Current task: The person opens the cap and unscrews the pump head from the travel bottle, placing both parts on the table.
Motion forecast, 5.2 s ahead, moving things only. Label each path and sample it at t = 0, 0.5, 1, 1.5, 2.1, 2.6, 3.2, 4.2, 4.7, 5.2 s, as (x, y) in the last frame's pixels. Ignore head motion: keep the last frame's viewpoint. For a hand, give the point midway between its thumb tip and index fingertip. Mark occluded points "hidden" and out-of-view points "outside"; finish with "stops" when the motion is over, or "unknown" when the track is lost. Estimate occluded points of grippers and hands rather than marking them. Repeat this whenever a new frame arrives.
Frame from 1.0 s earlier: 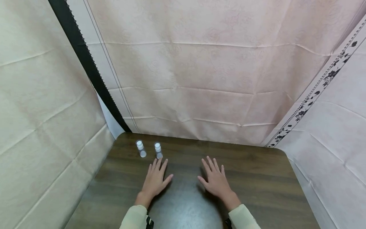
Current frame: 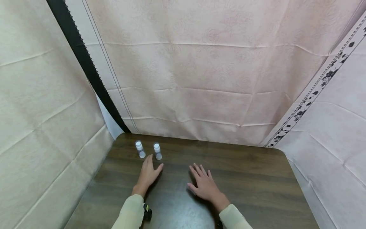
small clear travel bottle: (158, 155) (158, 155) (158, 155) (158, 155) (158, 158) (163, 163) (175, 168) (186, 170) (189, 170) (192, 172)
clear plastic cap: (156, 146) (156, 146) (156, 146) (157, 146) (160, 149) (166, 153) (180, 158) (199, 165) (201, 168) (204, 170)
white pump head: (157, 148) (157, 148) (157, 148) (157, 148) (159, 151) (165, 155) (179, 161) (195, 167) (197, 169) (199, 170)
left hand: (155, 159) (156, 155) (157, 152) (157, 153) (159, 156) (164, 160) (177, 165) (186, 169) (187, 170) (189, 171)
right hand: (188, 175) (183, 176) (176, 174) (179, 175) (184, 168) (187, 163) (193, 161) (197, 162) (197, 166) (199, 170)

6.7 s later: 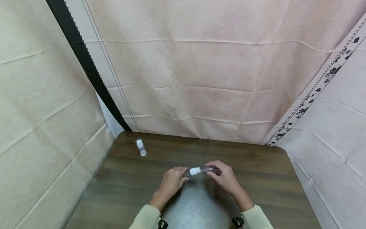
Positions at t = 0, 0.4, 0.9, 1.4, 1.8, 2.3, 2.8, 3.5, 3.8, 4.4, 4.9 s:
small clear travel bottle: (186, 174) (183, 171) (184, 172) (184, 173) (184, 173) (184, 174) (188, 174) (193, 175) (196, 176) stops
clear plastic cap: (210, 169) (213, 164) (213, 161) (211, 160) (210, 158) (211, 156) stops
white pump head: (195, 171) (191, 168) (192, 169) (192, 169) (192, 169) (192, 170) (196, 171) (201, 173) (203, 174) stops
left hand: (187, 174) (184, 172) (184, 173) (185, 174) (185, 174) (185, 174) (188, 174) (194, 176) (195, 176) stops
right hand: (205, 169) (208, 165) (209, 161) (209, 158) (209, 158) (208, 157) (213, 156) (209, 169) (204, 171) (202, 175) (201, 177)

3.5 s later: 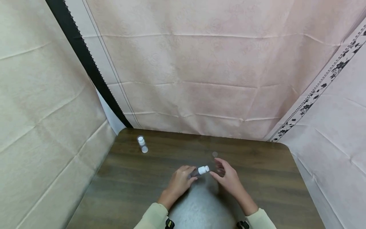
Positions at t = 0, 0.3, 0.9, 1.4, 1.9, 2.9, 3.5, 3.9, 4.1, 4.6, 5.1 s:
right hand: (211, 166) (206, 168) (204, 172) (203, 174) (202, 175) (203, 171) (203, 173) (203, 174) (203, 175) (204, 171) (204, 174)

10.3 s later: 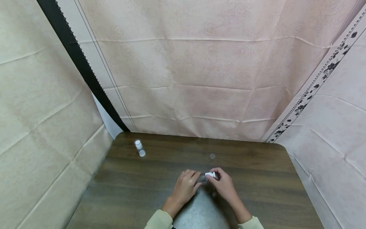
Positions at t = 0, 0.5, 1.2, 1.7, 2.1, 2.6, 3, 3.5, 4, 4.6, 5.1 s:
small clear travel bottle: (201, 177) (200, 177) (200, 176) (198, 176) (197, 176) (197, 175) (196, 175) (196, 175) (196, 175) (194, 171) (193, 164)
white pump head: (210, 175) (209, 174) (213, 170) (222, 164) (226, 160) stops
left hand: (200, 178) (200, 178) (200, 178) (198, 177) (197, 177) (196, 176) (195, 176) (196, 176) (196, 175) (193, 172) (193, 164)
right hand: (207, 174) (206, 174) (209, 168) (220, 164) (224, 159) (223, 158) (224, 158) stops

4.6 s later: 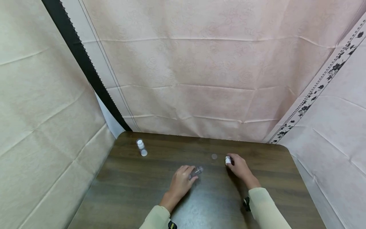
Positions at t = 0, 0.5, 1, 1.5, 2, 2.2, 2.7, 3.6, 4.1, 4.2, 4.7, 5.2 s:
small clear travel bottle: (196, 172) (195, 164) (194, 157) (195, 153) stops
left hand: (195, 173) (194, 164) (194, 157) (196, 153) (196, 153) (196, 153) (194, 151) (178, 156) (163, 159) (160, 159) (149, 159) (139, 155)
right hand: (226, 159) (228, 160) (227, 162) (219, 175) (216, 179) (215, 179) (214, 176) (203, 166) (194, 167) (191, 166) (185, 164) (181, 166)

